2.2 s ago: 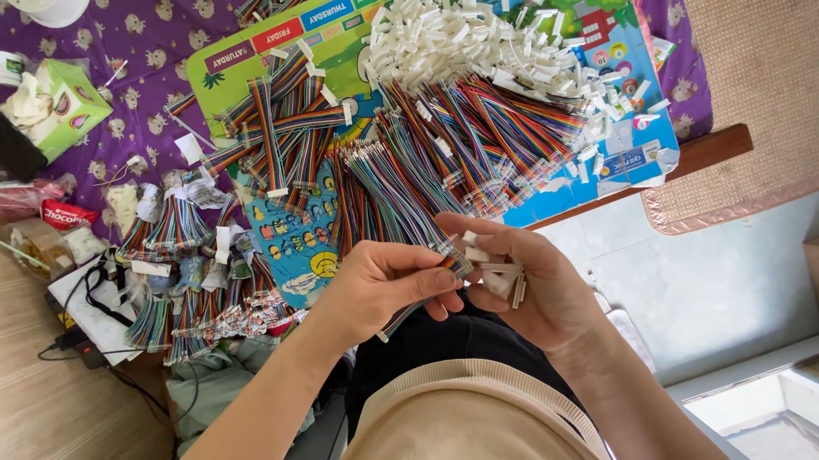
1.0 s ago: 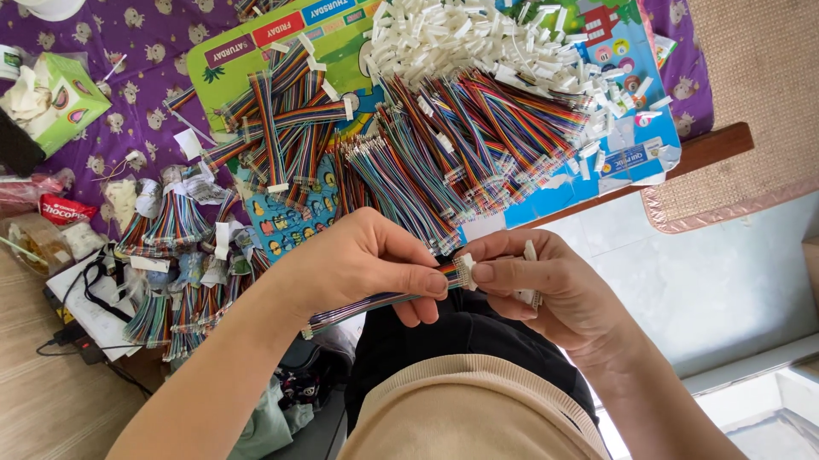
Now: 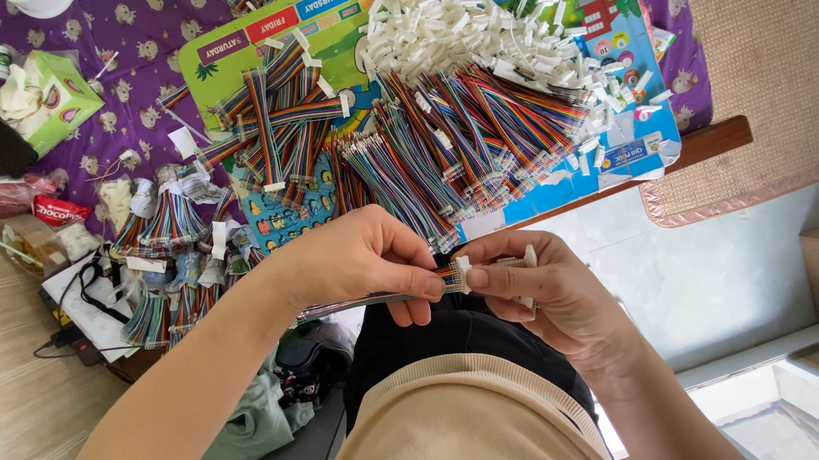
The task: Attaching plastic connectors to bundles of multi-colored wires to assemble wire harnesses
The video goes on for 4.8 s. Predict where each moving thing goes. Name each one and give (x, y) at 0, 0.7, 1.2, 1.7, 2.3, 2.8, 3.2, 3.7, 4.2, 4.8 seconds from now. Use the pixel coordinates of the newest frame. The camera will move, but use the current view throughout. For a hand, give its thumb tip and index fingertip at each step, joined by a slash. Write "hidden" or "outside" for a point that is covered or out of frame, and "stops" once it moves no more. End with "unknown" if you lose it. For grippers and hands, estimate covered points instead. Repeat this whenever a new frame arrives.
rainbow ribbon cable: (377, 296) (378, 289) (362, 290) (360, 273) (210, 74) stops
rainbow ribbon cable: hidden hidden hidden hidden hidden (416, 144) (433, 167) (446, 172) (416, 205) (429, 291)
white plastic connector: (462, 273) (457, 274) (447, 272) (450, 257) (238, 27) stops
handful of white connectors: (526, 279) (518, 267) (507, 280) (510, 263) (476, 222) (490, 255) (493, 285) (491, 295) (485, 291) (526, 274)
left hand: (443, 295)/(448, 299) (440, 286)/(440, 301) (429, 280)/(429, 308) (432, 266)/(422, 286) (354, 126)/(346, 90) (425, 195)/(447, 178) (452, 229)/(469, 218) (450, 238)/(444, 242) (424, 190)/(441, 191) (462, 266)/(478, 270)
right hand: (468, 285)/(458, 262) (458, 284)/(457, 270) (447, 277)/(446, 268) (448, 264)/(448, 253) (451, 225)/(469, 207) (455, 204)/(472, 227) (450, 245)/(458, 272) (469, 252)/(446, 281) (429, 289)/(439, 321) (488, 219)/(474, 269)

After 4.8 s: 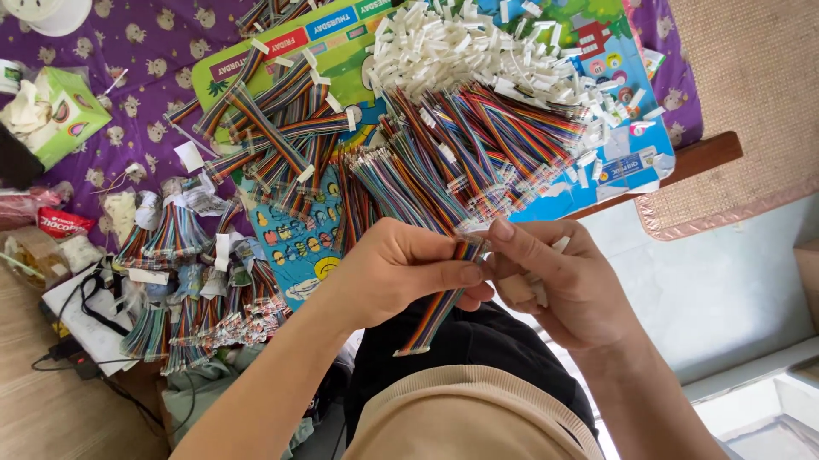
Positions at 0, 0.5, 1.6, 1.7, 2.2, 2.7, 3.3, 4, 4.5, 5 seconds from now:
rainbow ribbon cable: (443, 296) (437, 318) (416, 299) (420, 304) (413, 288) (413, 304) (384, 312) stops
white plastic connector: hidden hidden (482, 249) (482, 256) (477, 256) (468, 273) (467, 292) stops
handful of white connectors: (537, 279) (533, 268) (506, 279) (506, 282) (504, 276) (507, 306) (527, 312) (529, 310) (524, 309) (523, 315)
left hand: (475, 272)/(488, 277) (473, 278)/(485, 285) (461, 281)/(461, 293) (464, 286)/(466, 298) (447, 265)/(450, 273) (456, 288)/(459, 294) (442, 309)/(441, 319) stops
right hand: (499, 225)/(486, 274) (480, 229)/(460, 251) (487, 224)/(461, 231) (484, 231)/(453, 222) (482, 249)/(464, 235) (464, 275)/(456, 266) (475, 299)/(462, 277) stops

